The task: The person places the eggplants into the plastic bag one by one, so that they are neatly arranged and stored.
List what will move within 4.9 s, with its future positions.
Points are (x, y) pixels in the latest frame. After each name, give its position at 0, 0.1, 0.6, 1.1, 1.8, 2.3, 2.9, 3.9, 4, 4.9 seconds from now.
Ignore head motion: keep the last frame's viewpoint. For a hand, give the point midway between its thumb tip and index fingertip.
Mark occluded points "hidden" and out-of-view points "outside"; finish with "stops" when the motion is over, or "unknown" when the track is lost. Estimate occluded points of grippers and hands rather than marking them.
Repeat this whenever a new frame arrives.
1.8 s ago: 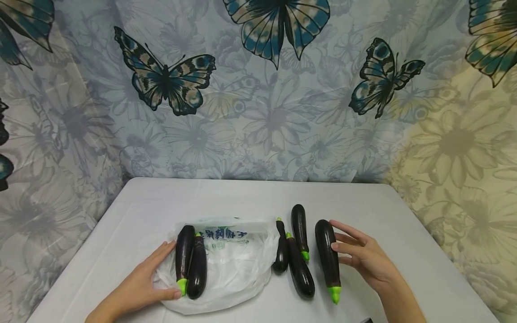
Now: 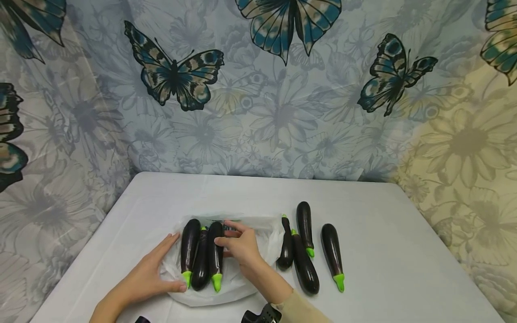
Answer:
dark purple eggplant: (216, 254) (216, 253) (215, 254) (211, 253) (206, 252) stops
right hand: (225, 233) (224, 234) (223, 246) (219, 247) (214, 246) (216, 247) (227, 237) (290, 215) (295, 215) (350, 231)

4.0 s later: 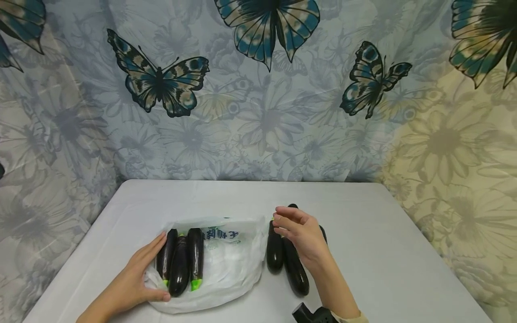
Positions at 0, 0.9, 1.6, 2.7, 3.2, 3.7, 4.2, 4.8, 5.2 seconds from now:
dark purple eggplant: (324, 239) (324, 239) (324, 239) (324, 239) (324, 239) (324, 239) (324, 239) (325, 257) (324, 255)
right hand: (282, 216) (336, 230) (339, 232) (338, 236) (336, 238) (334, 239) (331, 239) (329, 243) (329, 244)

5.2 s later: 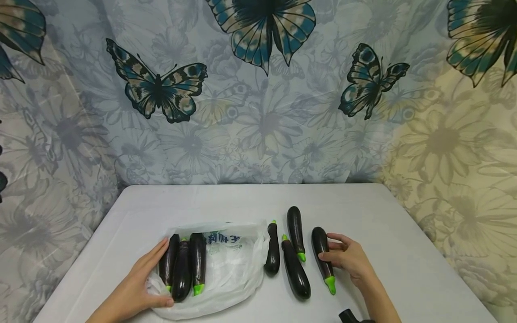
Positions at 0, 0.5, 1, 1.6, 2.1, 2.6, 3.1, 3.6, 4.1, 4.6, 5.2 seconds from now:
dark purple eggplant: (323, 258) (323, 259) (323, 254) (317, 246) (319, 239) (320, 237) (320, 233) (328, 231) (325, 234) (313, 233) (284, 228)
right hand: (331, 246) (331, 249) (333, 248) (330, 240) (331, 234) (331, 234) (337, 231) (350, 223) (347, 223) (333, 218) (305, 212)

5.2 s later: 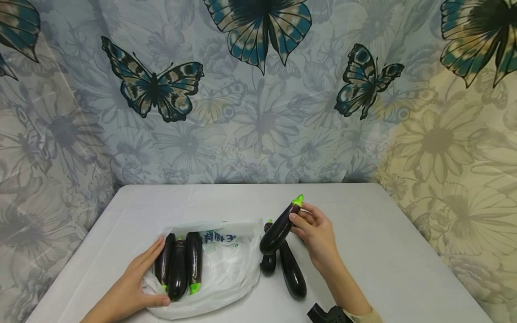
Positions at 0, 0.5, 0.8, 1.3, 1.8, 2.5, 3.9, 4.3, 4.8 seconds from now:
dark purple eggplant: (280, 227) (245, 233) (227, 243) (212, 255) (207, 261) (208, 263) stops
right hand: (300, 210) (261, 214) (240, 223) (219, 235) (214, 246) (214, 257) (217, 264) stops

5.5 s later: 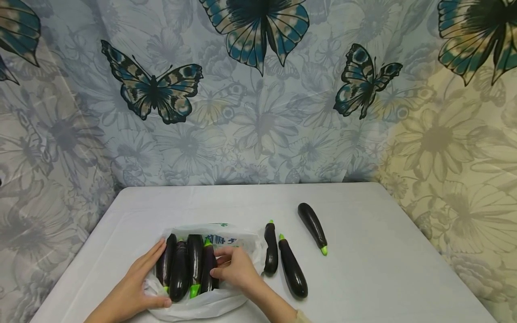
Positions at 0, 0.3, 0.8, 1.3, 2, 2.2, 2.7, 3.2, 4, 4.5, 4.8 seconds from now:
right hand: (218, 266) (221, 262) (249, 245) (318, 204) (326, 207) (325, 209) (322, 211) stops

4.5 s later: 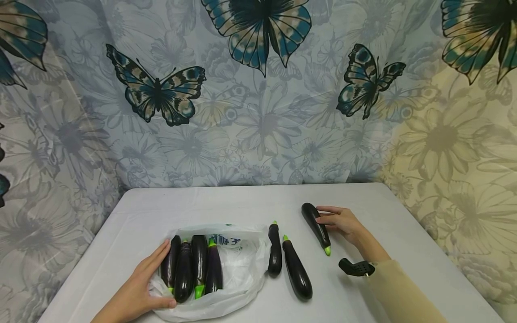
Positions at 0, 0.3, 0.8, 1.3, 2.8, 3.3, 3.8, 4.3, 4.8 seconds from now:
dark purple eggplant: (317, 227) (315, 227) (315, 224) (294, 234) (229, 264) (227, 259) (225, 251) (225, 255) (225, 258)
right hand: (325, 214) (323, 214) (327, 212) (307, 220) (235, 246) (233, 242) (232, 236) (233, 245) (237, 254)

